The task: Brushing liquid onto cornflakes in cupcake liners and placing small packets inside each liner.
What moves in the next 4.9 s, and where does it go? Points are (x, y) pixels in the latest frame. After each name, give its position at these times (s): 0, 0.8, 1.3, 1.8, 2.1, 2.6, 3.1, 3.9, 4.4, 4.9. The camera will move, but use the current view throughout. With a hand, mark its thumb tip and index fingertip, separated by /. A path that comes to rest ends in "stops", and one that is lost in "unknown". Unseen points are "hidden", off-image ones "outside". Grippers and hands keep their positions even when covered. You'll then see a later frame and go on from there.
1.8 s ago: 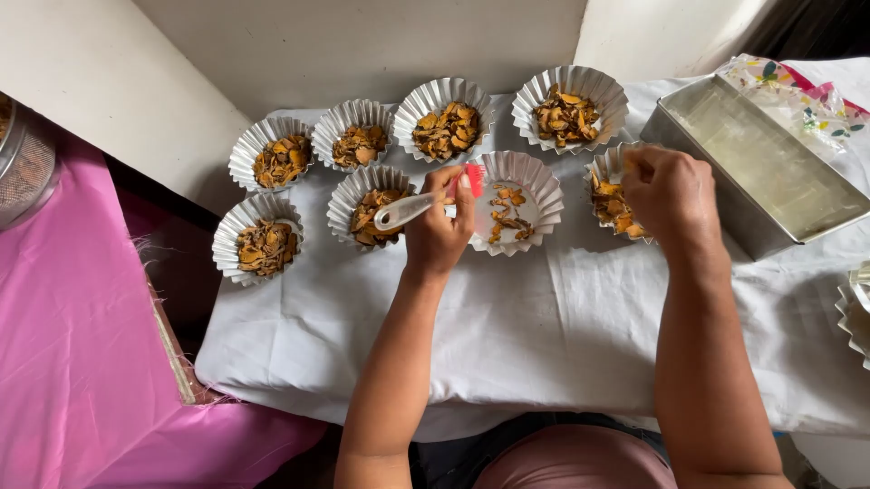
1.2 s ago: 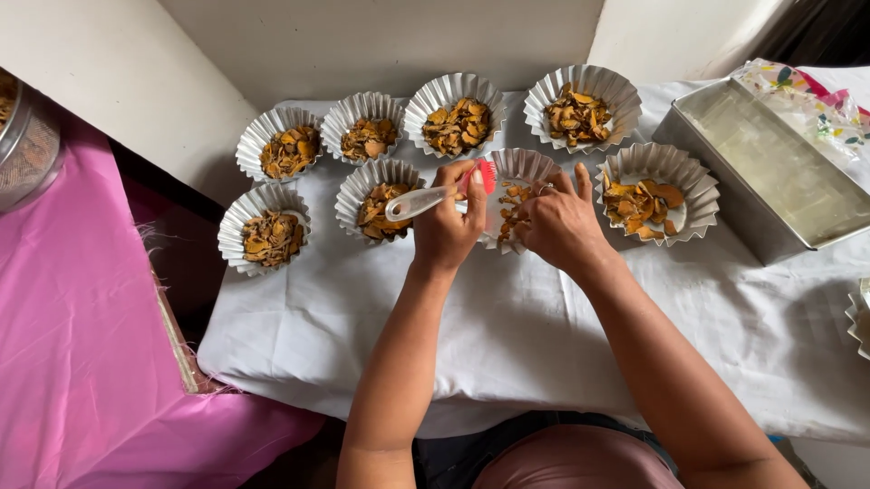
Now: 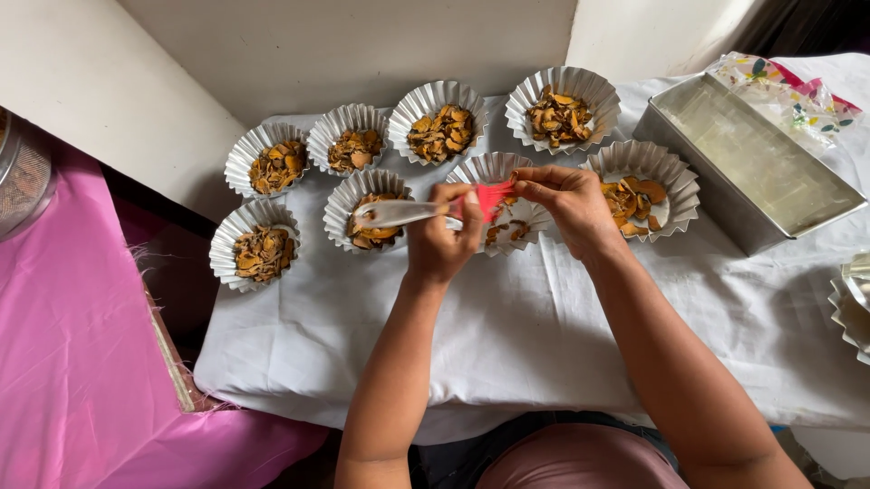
red silicone brush with clear handle: (438, 208) (455, 205) (431, 201) (424, 203) (436, 213) (426, 202) (416, 199) (419, 198) (414, 211) (441, 212)
left hand: (473, 196)/(473, 191) (489, 196)/(490, 191) (465, 184)/(465, 176) (463, 181)/(463, 174) (473, 195)/(471, 187) (464, 183)/(464, 177) (452, 179)/(452, 171) (454, 177)/(452, 170) (455, 186)/(454, 178) (473, 192)/(472, 185)
right hand: (515, 186)/(515, 172) (538, 167)/(539, 151) (547, 200)/(546, 190) (516, 209)/(521, 205) (514, 180)/(515, 183) (559, 161)/(567, 170) (544, 181)/(544, 185) (501, 210)/(503, 198) (509, 191)/(517, 184) (520, 181)/(524, 175)

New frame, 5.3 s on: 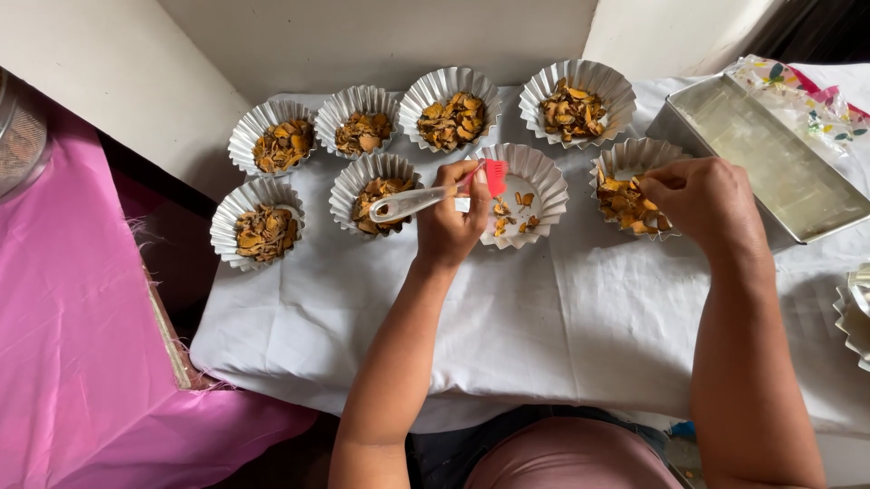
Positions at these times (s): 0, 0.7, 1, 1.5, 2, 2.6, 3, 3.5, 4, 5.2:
red silicone brush with clear handle: (439, 193) (434, 191) (431, 207) (439, 212) (444, 193) (431, 191) (434, 199) (465, 194) (449, 184) (431, 181)
left hand: (477, 178)/(474, 165) (474, 173)/(471, 164) (471, 177)/(467, 164) (482, 189)/(480, 178) (473, 175)/(473, 165) (465, 168)/(466, 162) (480, 176)/(480, 168) (501, 187)/(503, 186) (486, 188)/(486, 190) (465, 176)/(465, 175)
right hand: (649, 182)/(645, 180) (532, 206)/(539, 204) (523, 176)/(523, 180) (530, 179)/(525, 181) (646, 192)/(651, 204) (502, 218)/(501, 221) (522, 193)/(520, 182) (519, 189)/(521, 161) (531, 174)/(539, 154) (508, 222)/(512, 222)

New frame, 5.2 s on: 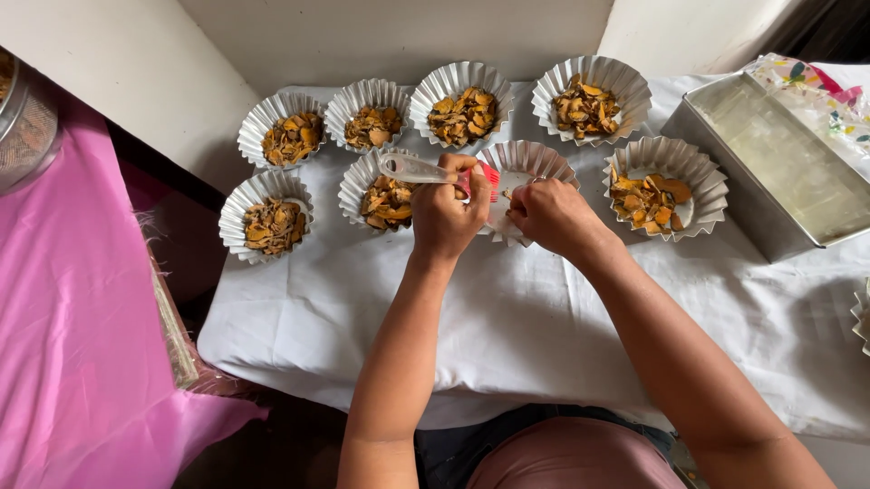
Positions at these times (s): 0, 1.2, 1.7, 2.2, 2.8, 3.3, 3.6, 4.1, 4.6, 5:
red silicone brush with clear handle: (442, 175) (461, 192) (501, 192) (474, 177) (417, 170) (418, 167) (446, 174) (425, 169) (467, 170) (413, 165)
left hand: (476, 171)/(476, 170) (497, 178)/(499, 173) (535, 205)/(529, 209) (515, 180)/(515, 175) (460, 144)/(455, 136) (460, 153)/(460, 146) (488, 169)/(485, 161) (471, 159)/(469, 154) (504, 176)/(502, 175) (455, 151)/(451, 145)
right hand: (517, 218)/(521, 219) (537, 180)/(539, 172) (664, 179)/(644, 168) (611, 171)/(613, 155) (509, 207)/(511, 204) (529, 177)/(529, 167) (543, 177)/(538, 168) (590, 160)/(589, 145) (665, 179)/(652, 170) (518, 204)/(518, 192)

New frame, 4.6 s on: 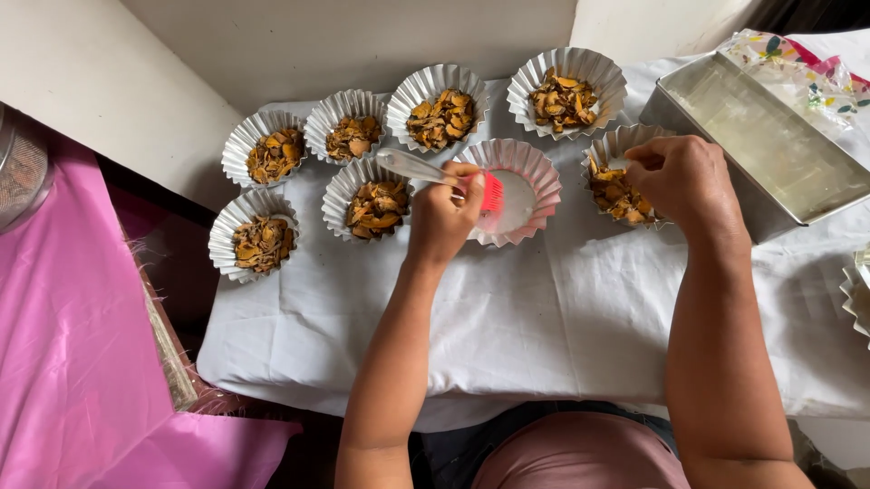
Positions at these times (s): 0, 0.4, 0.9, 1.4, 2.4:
red silicone brush with clear handle: (442, 177) (385, 177) (386, 177) (383, 177) (401, 182)
left hand: (478, 179)/(478, 178) (428, 159)/(424, 154) (430, 158)/(426, 153) (430, 158)/(427, 154) (447, 169)/(444, 160)
right hand: (643, 169)/(630, 161) (500, 205)/(499, 193) (484, 205)/(493, 209) (497, 191)/(497, 182) (632, 175)/(629, 172)

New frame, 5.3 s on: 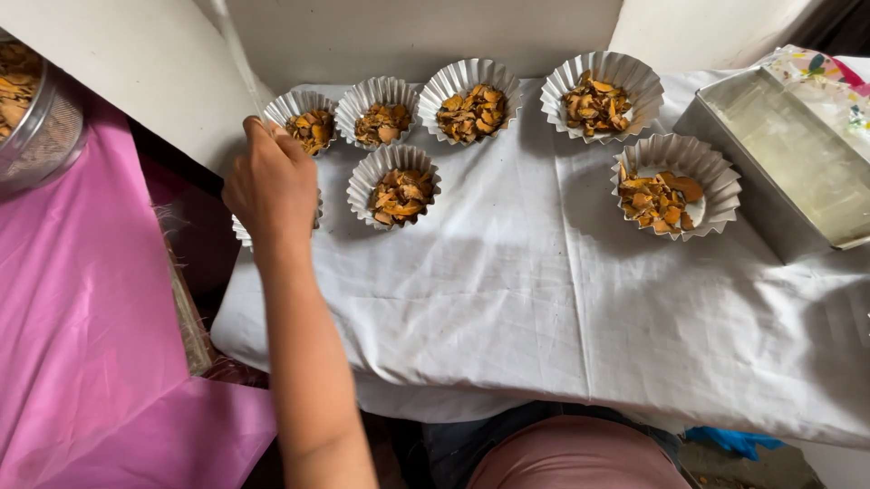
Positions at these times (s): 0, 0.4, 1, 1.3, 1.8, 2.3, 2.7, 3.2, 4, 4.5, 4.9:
red silicone brush with clear handle: (254, 102) (282, 172) (285, 184) stops
fluted metal tin: (676, 186) (676, 186) (613, 191) (589, 188) (530, 197) stops
small clear plastic bag: hidden hidden hidden hidden hidden (608, 179) (589, 176) (580, 186) (609, 168) (598, 172) (596, 174)
handful of dried orange-brown flakes: hidden hidden hidden hidden hidden hidden hidden hidden hidden (523, 199) (519, 178)
left hand: (280, 135)/(273, 138) (284, 171)/(272, 180) (401, 149)/(394, 141) (553, 251)/(553, 210) (559, 256)/(539, 239) (555, 181)/(552, 161) (584, 199)/(570, 156) (597, 231)/(573, 187) (513, 230)/(516, 205) (526, 213)/(528, 191) (533, 189)/(530, 164)

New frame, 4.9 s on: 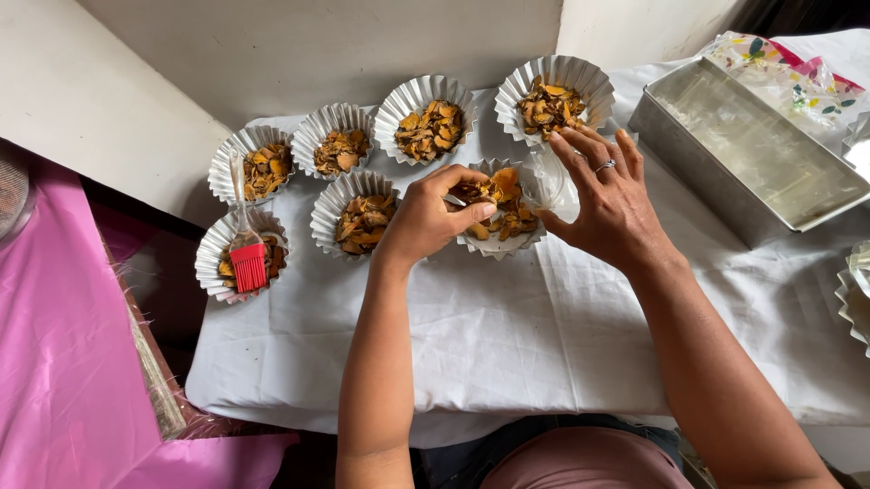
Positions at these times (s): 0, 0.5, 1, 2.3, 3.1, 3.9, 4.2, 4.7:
small clear plastic bag: (552, 181) (534, 194) (530, 196) (589, 158) (571, 165) (543, 182) (534, 190) (541, 186)
handful of dried orange-brown flakes: (476, 194) (487, 192) (497, 181) (591, 170) (583, 178) hidden hidden hidden
handful of dried orange-brown flakes: hidden hidden hidden (510, 216) (505, 217) (493, 178) (494, 183) (523, 182)
left hand: (491, 204)/(485, 179) (508, 203)/(500, 182) (512, 181)/(508, 157) (504, 190)/(507, 172) (512, 225)/(496, 209) (506, 175)/(496, 163) (511, 188)/(502, 166) (510, 187)/(527, 161)
right hand: (546, 213)/(548, 135) (530, 227)/(525, 152) (521, 223)/(535, 147) (549, 181)/(610, 118) (538, 195)/(588, 125) (532, 217)/(546, 140) (525, 219)/(535, 147) (524, 217)/(549, 139)

